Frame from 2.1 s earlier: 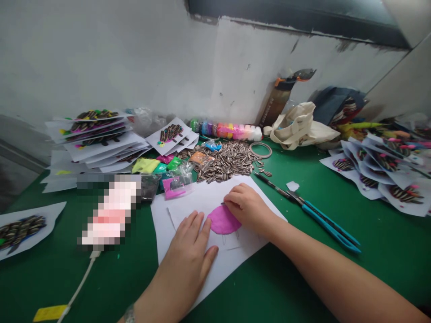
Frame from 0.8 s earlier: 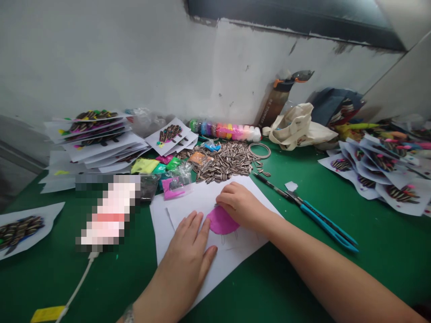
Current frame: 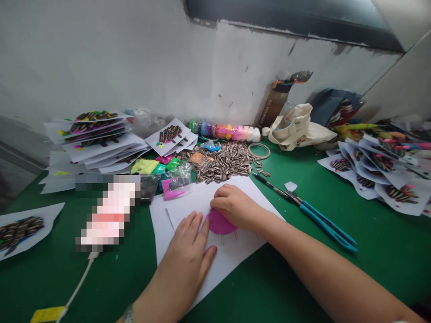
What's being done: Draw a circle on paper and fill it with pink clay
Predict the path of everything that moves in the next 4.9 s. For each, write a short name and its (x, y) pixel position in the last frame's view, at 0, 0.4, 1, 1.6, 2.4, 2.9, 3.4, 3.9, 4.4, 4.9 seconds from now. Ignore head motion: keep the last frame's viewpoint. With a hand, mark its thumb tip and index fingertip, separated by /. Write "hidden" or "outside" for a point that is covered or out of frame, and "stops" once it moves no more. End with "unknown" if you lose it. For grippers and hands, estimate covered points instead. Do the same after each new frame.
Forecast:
right hand: (215, 204)/(215, 212) (211, 212)/(211, 216) (216, 208)/(215, 213) (228, 231)/(227, 237) (224, 238)/(225, 244) (241, 234)/(239, 241) (240, 230)/(237, 237) (238, 224)/(234, 229) (252, 205)/(244, 201) (244, 245)/(235, 227)

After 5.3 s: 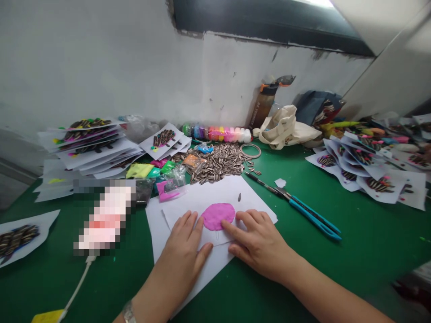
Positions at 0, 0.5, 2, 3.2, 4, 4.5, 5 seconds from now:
small plastic bag of green clay: (168, 167) (168, 167) (168, 167) (168, 167) (168, 167) (170, 167) (188, 182)
left hand: (209, 243)/(205, 219) (209, 243)/(205, 219) (204, 243)/(203, 219) (204, 242)/(203, 221) (172, 176)/(176, 179) (173, 162)/(170, 156) (183, 180)/(181, 180)
right hand: (231, 245)/(223, 224) (229, 248)/(220, 223) (207, 251)/(202, 218) (212, 240)/(205, 220) (218, 227)/(207, 214) (224, 220)/(216, 212) (209, 208)/(205, 192)

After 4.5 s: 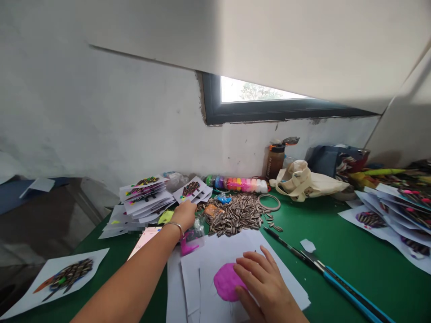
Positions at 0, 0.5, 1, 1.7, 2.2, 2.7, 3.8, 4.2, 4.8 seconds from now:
small plastic bag of green clay: (196, 214) (209, 232) (218, 250) (219, 259) (220, 263) (220, 271) (223, 282) (221, 281) (220, 284)
left hand: (199, 210)/(197, 204) (205, 231)/(204, 230) (221, 258)/(217, 257) (222, 262)/(221, 269) (222, 263)/(226, 271) (220, 263)/(226, 268) (223, 268)/(224, 280) (221, 265)/(220, 280) (221, 267)/(214, 286)
right hand: (242, 283)/(233, 271) (225, 263)/(223, 245) (218, 261)/(220, 266) (221, 261)/(224, 275) (221, 260)/(224, 268) (221, 263)/(221, 264) (224, 267)/(230, 275) (222, 269)/(226, 272) (221, 264)/(224, 268)

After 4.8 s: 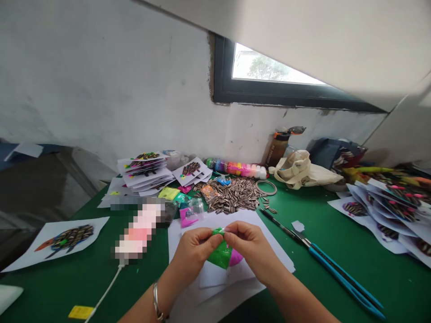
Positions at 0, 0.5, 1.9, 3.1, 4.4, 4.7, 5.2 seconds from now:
small plastic bag of green clay: (220, 250) (220, 250) (221, 256) (212, 260) (216, 255) (217, 257) (213, 260)
left hand: (222, 236)/(214, 252) (223, 235)/(218, 249) (223, 239)/(224, 250) (223, 236)/(221, 250) stops
right hand: (222, 234)/(224, 238) (223, 234)/(223, 238) (224, 239)/(223, 239) (227, 253)/(227, 253) (225, 241)/(228, 240) (226, 244)/(226, 251) (220, 251)/(223, 255)

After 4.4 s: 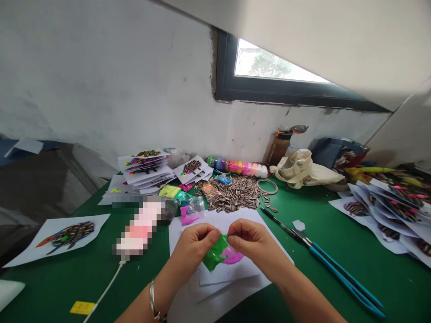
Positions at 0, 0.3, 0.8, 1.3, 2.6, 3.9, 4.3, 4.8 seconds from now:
small plastic bag of green clay: (217, 253) (218, 254) (215, 258) (216, 257) (216, 262) (217, 234) (221, 235) (227, 233)
left hand: (223, 229)/(220, 244) (224, 233)/(222, 246) (224, 236)/(221, 246) (225, 236)/(219, 250) (230, 245)/(220, 253) (223, 233)/(219, 221) (229, 246)/(225, 222) (219, 237)/(225, 241)
right hand: (227, 239)/(229, 238) (227, 242)/(227, 249) (221, 249)/(224, 253) (223, 247)/(228, 253) (228, 258)/(226, 259) (226, 237)/(235, 244) (227, 233)/(232, 242) (223, 236)/(234, 244)

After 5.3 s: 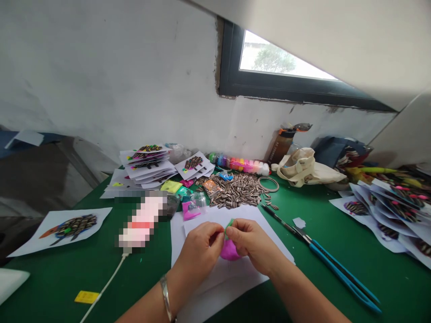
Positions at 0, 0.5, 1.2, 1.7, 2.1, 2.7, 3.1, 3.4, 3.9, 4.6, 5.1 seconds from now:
small plastic bag of green clay: (228, 230) (228, 231) (227, 226) (227, 224) (225, 227) (229, 224) (230, 243) (224, 264) (221, 267) (218, 253) (219, 257)
left hand: (222, 233)/(226, 241) (224, 232)/(227, 238) (225, 232)/(227, 239) (225, 232)/(227, 237) (226, 232)/(226, 240) (225, 232)/(228, 236) (225, 234)/(225, 219) (234, 238)/(228, 253) (235, 243)/(226, 256) (227, 225)/(214, 244) (229, 233)/(218, 250)
right hand: (225, 229)/(234, 240) (225, 230)/(233, 241) (225, 226)/(235, 240) (229, 230)/(222, 232) (225, 228)/(218, 222) (225, 228)/(232, 228) (228, 241)/(233, 252) (229, 254)/(238, 263) (224, 252)/(241, 262) (226, 242)/(238, 257) (230, 249)/(231, 254)

